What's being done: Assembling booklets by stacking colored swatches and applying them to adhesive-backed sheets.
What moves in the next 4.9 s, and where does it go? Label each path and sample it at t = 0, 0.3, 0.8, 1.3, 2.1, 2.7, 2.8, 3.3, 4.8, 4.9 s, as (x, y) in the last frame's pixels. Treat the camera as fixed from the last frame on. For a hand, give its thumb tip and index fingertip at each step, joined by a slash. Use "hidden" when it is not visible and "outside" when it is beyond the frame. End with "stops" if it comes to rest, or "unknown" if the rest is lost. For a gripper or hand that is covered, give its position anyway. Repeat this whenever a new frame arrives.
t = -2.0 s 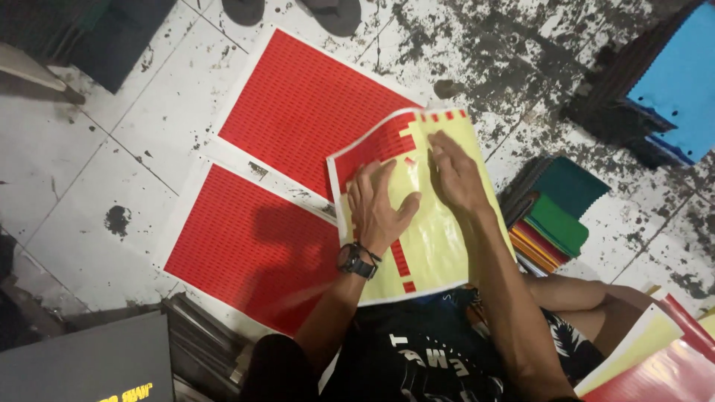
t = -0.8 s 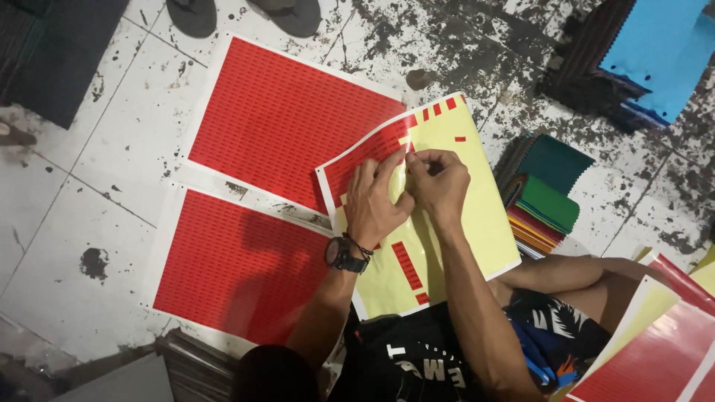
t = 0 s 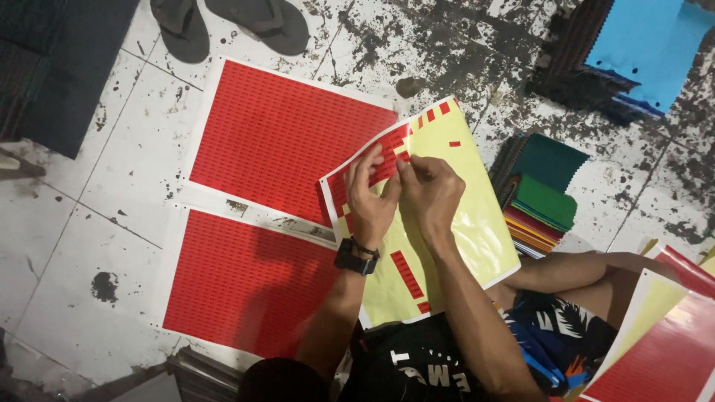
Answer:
left hand: (396, 175)/(381, 146) (394, 176)/(379, 144) (392, 168)/(356, 138) (390, 166)/(363, 137) (383, 171)/(349, 143) (385, 163)/(345, 133) (364, 143)/(318, 128) (386, 161)/(354, 136) (352, 164)/(327, 149) (352, 163)/(327, 149)
right hand: (403, 164)/(411, 158) (399, 163)/(404, 163) (398, 157)/(406, 152) (397, 159)/(400, 157) (404, 172)/(409, 175) (412, 173)/(413, 165) (420, 166)/(419, 155) (392, 151)/(401, 147) (381, 137)/(387, 137) (383, 137)/(386, 137)

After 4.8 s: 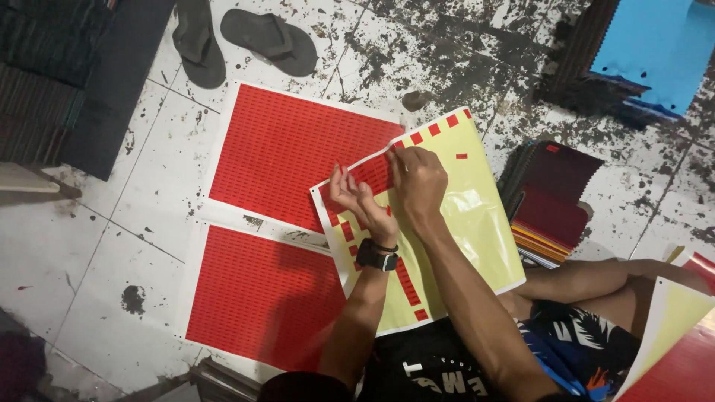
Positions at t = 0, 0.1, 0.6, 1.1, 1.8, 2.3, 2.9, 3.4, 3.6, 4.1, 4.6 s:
yellow backing sheet with red stickers: (418, 221) (417, 221) (429, 208) stops
small red sticker: hidden hidden hidden hidden hidden hidden hidden hidden hidden (548, 176) (548, 161)
left hand: (360, 182)/(336, 169) (361, 182)/(336, 168) (334, 180)/(313, 170) (406, 162)/(395, 140) (535, 142)/(534, 129) (533, 147)/(531, 139) (532, 149)/(530, 140) (537, 137)/(537, 143) (548, 140)/(551, 156) (554, 156)/(558, 172) (532, 170)/(538, 162)
right hand: (389, 154)/(394, 154) (391, 155)/(393, 154) (380, 206)/(384, 201) (437, 206)/(445, 178) (563, 164)/(566, 170) (569, 167)/(571, 178) (570, 168)/(575, 180) (545, 233)/(551, 226) (560, 207)/(556, 201) (555, 185)/(551, 183) (553, 163)/(550, 165)

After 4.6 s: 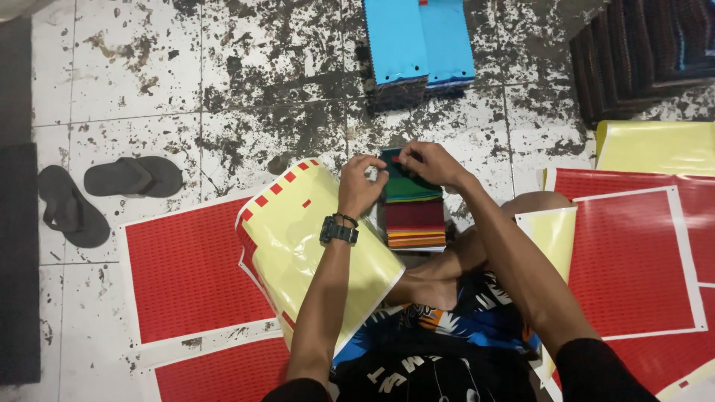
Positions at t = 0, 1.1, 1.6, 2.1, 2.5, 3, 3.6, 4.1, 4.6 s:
left hand: (385, 176)/(385, 168) (380, 165)/(379, 161) (387, 158)/(376, 150) (377, 162)/(370, 139) (379, 170)/(382, 145) (377, 164)/(375, 150) (385, 172)/(386, 163) (375, 163)/(379, 145) (377, 161)/(377, 139)

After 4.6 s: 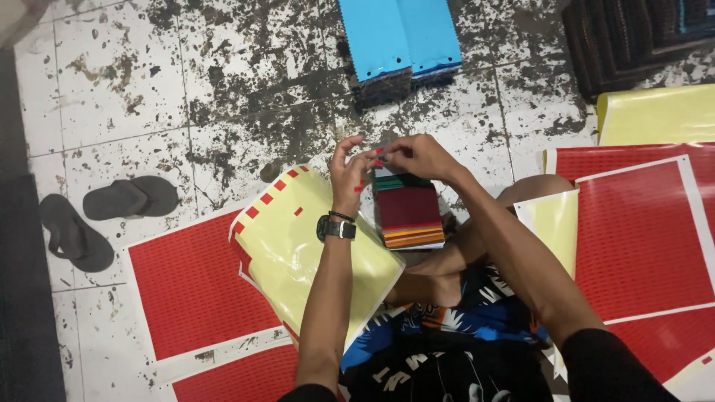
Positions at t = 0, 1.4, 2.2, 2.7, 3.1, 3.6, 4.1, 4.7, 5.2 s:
small red sticker: hidden hidden hidden hidden hidden hidden hidden (381, 177) (387, 159)
small red sticker: hidden hidden hidden (358, 190) hidden hidden hidden hidden (367, 175)
left hand: (365, 162)/(363, 140) (374, 168)/(372, 162) (365, 162)/(358, 139) (363, 155)/(359, 138) (375, 171)/(375, 166) (377, 169)/(381, 162) (374, 166)/(378, 156) (373, 137)/(376, 132) (350, 148)/(353, 144)
right hand: (387, 161)/(384, 156) (386, 153)/(392, 159) (392, 163)/(395, 162) (385, 167)/(384, 165) (390, 159)/(392, 161) (387, 159)/(394, 164) (393, 148)/(397, 148) (387, 175)/(383, 175) (390, 162)/(389, 161)

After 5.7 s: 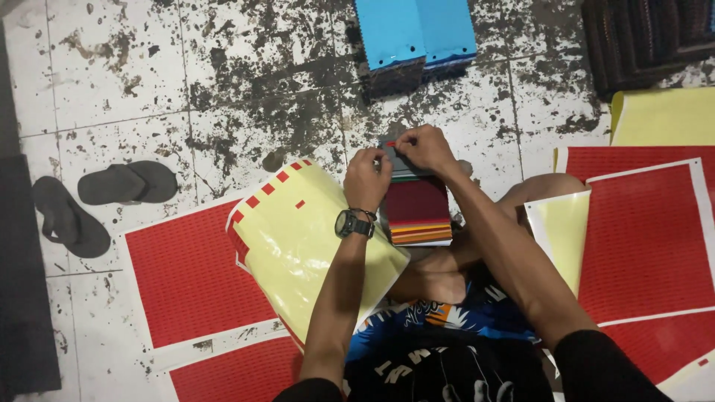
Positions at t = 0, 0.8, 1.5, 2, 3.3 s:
left hand: (386, 159)/(383, 157) (386, 160)/(391, 149) (382, 119)/(388, 115) (381, 153)/(379, 149) (380, 152)/(380, 133)
right hand: (400, 146)/(395, 146) (403, 142)/(402, 140) (397, 164)/(390, 164) (398, 148)/(399, 149) (407, 136)/(412, 141)

